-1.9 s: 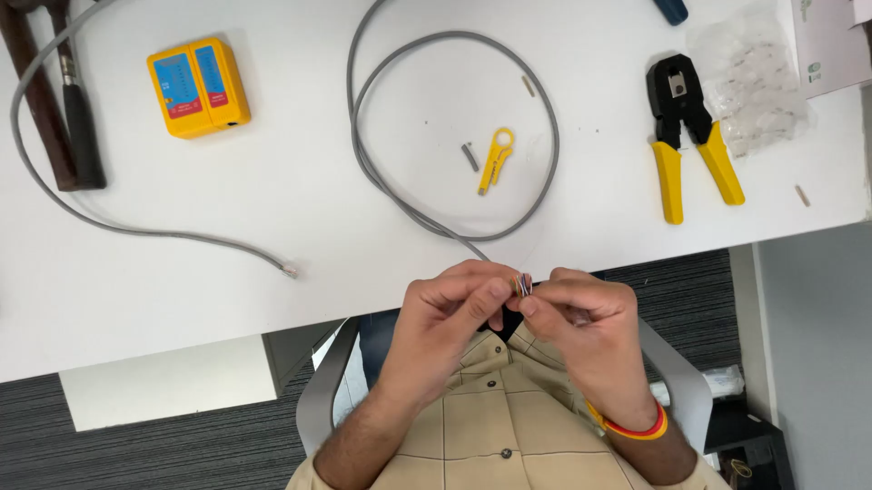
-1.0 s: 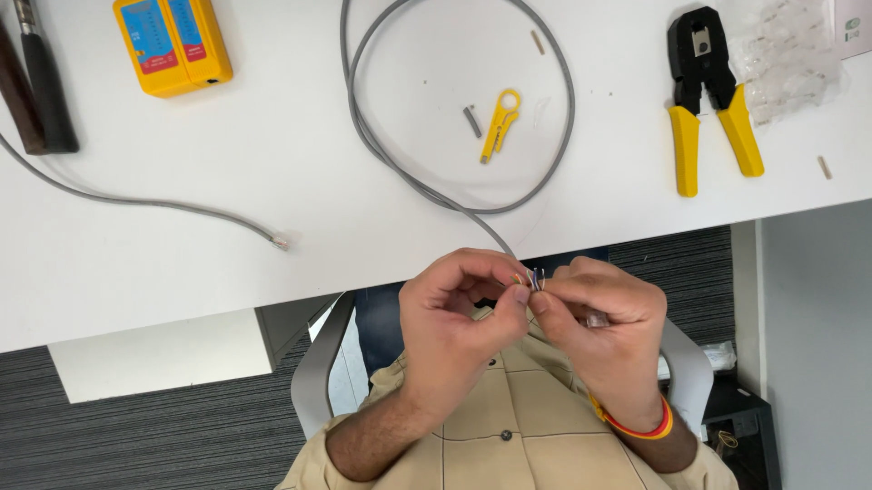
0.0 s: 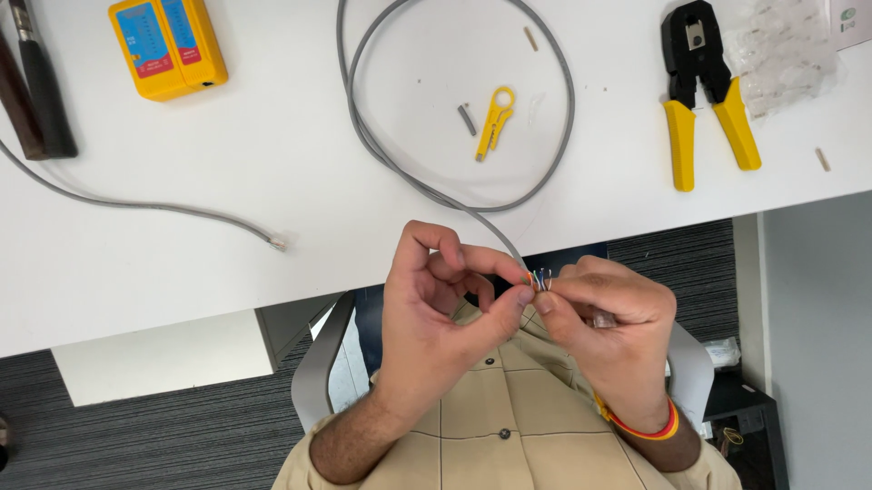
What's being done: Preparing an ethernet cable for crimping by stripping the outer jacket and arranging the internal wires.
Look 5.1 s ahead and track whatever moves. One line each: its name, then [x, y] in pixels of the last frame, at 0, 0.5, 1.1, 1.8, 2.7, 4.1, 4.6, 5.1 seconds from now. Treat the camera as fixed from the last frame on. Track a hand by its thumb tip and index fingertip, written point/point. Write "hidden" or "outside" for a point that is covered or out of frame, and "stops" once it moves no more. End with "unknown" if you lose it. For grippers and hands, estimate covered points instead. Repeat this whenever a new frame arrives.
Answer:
gray ethernet cable with stripped end: [571, 101] [574, 107] [571, 110] [578, 103] [612, 129] [594, 91] stops
clear RJ45 connector: [604, 320] [598, 317] [595, 317] [602, 320] [594, 335] [615, 307] [616, 308] [624, 313]
left hand: [518, 294]/[460, 261] [518, 301]/[453, 278] [513, 291]/[466, 251] [512, 286]/[460, 253] [510, 284]/[460, 246] [528, 267]/[473, 230] [529, 264]/[478, 230] [529, 266]/[477, 245]
right hand: [539, 301]/[541, 290] [535, 298]/[537, 295] [531, 304]/[530, 296] [540, 296]/[541, 286] [530, 298]/[541, 284] [552, 274]/[554, 265] [550, 278]/[551, 264] [557, 282]/[558, 269]

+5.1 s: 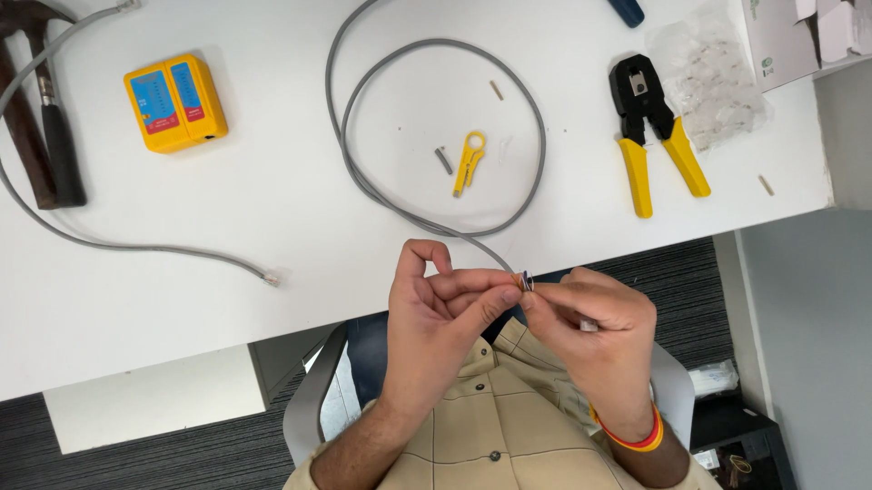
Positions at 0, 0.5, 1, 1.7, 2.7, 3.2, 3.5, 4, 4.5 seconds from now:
gray ethernet cable with stripped end: [542, 136] [537, 138] [534, 137] [529, 137] [533, 153] [542, 153] [539, 151] [534, 147] [534, 142]
left hand: [499, 286]/[452, 270] [494, 284]/[445, 270] [496, 283]/[449, 266] [492, 276]/[449, 261] [491, 280]/[439, 253] [499, 289]/[437, 285] [495, 282]/[432, 276] [494, 282]/[431, 270] [489, 273]/[446, 256]
right hand: [527, 301]/[527, 289] [526, 296]/[520, 296] [529, 288]/[521, 282] [534, 268]/[523, 273] [543, 271]/[522, 292] [535, 275]/[510, 284] [531, 276]/[512, 286] stops

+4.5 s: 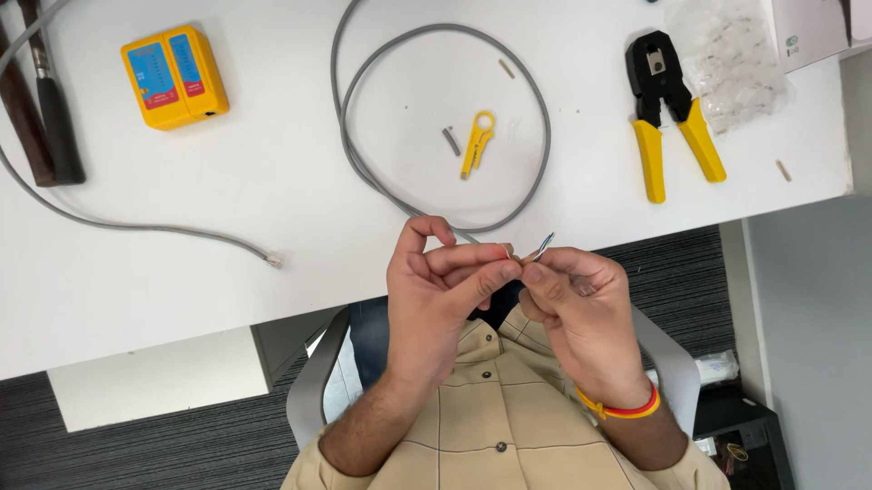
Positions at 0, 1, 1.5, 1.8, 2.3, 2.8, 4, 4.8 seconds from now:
gray ethernet cable with stripped end: [548, 127] [558, 159] [552, 152] [547, 154] [534, 120] [534, 122] [537, 135] [532, 145]
left hand: [498, 261]/[454, 242] [479, 272]/[443, 265] [466, 278]/[430, 271] [468, 285]/[428, 280] [475, 282]/[437, 267] [473, 278]/[438, 266] [487, 301]/[441, 283] [486, 297]/[451, 267]
right hand: [535, 269]/[528, 272] [587, 177]/[592, 163] [574, 186]/[605, 142] [506, 284]/[491, 269] [500, 293]/[492, 273] [501, 296]/[497, 274] [501, 299]/[488, 287] [511, 295]/[496, 287]

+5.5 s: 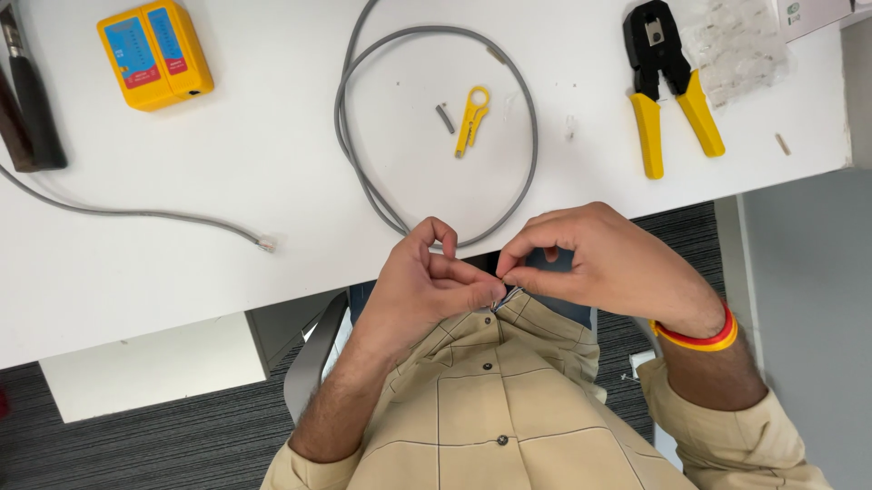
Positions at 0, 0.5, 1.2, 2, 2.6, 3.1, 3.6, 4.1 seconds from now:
gray ethernet cable with stripped end: [534, 128] [544, 124] [548, 124] [546, 126] [545, 132] [554, 129] stops
left hand: [492, 284]/[452, 256] [485, 285]/[442, 262] [496, 288]/[448, 270] [496, 289]/[451, 268] [476, 269]/[432, 258] [485, 270]/[437, 257] [485, 273]/[440, 263] [489, 274]/[443, 267]
right hand: [516, 285]/[506, 270] [535, 286]/[523, 258] [513, 279]/[500, 276] [504, 281]/[501, 282] [518, 288]/[509, 274] stops

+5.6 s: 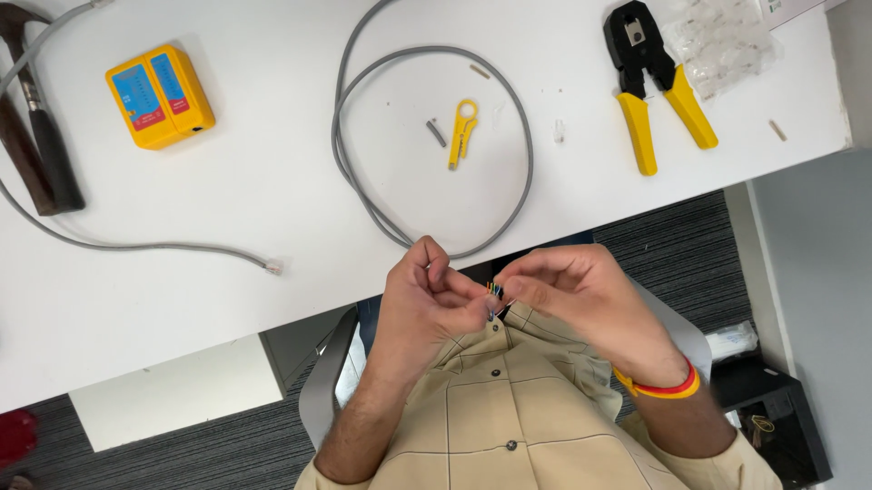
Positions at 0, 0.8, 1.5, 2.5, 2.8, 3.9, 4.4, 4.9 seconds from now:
gray ethernet cable with stripped end: [529, 144] [530, 145] [529, 144] [535, 149] [533, 150] [527, 144] [506, 141] [487, 136]
clear RJ45 connector: [559, 132] [559, 132] [559, 132] [559, 132] [559, 132] [559, 132] [538, 202] [493, 297]
left hand: [485, 298]/[438, 279] [482, 287]/[435, 276] [482, 288]/[439, 276] [490, 299]/[444, 281] [495, 302]/[453, 282] [492, 303]/[502, 323] [474, 304]/[485, 326] [474, 321]/[477, 352]
right hand: [513, 287]/[497, 284] [508, 298]/[501, 290] [507, 292]/[498, 286] [509, 297]/[501, 292] [509, 298]/[500, 294] [532, 162]/[564, 131] [556, 208]/[544, 186] [528, 309]/[522, 290]

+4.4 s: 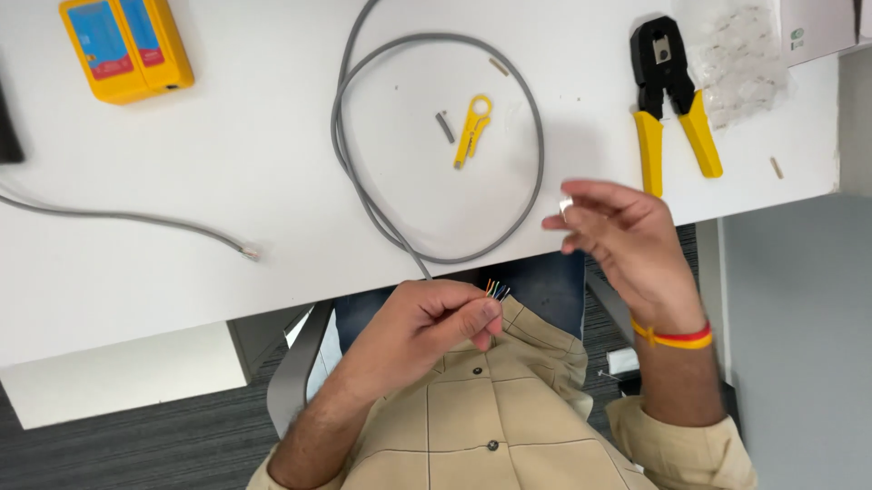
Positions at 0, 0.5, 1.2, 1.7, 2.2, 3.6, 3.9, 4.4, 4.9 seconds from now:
gray ethernet cable with stripped end: [541, 139] [528, 132] [516, 133] [514, 132] [518, 135] [513, 141] [516, 142] [516, 145] [525, 145]
clear RJ45 connector: [565, 207] [518, 304] [512, 305] [510, 303] [514, 312] hidden [504, 342] [501, 329] [512, 328]
left hand: [489, 308]/[496, 331] [495, 327]/[491, 359] [491, 320]/[489, 349] [496, 330]/[486, 356] [499, 327]/[492, 356] [494, 351]/[477, 375] [498, 356]/[483, 378] [497, 340]/[483, 369] [502, 337]/[486, 368]
right hand: [574, 214]/[564, 190] [540, 316]/[537, 296] [533, 311]/[534, 285] [532, 311]/[531, 285] [534, 320]/[533, 294] [541, 324]/[519, 313] [562, 328]/[530, 329] [535, 325]/[529, 306] [538, 322]/[531, 295]

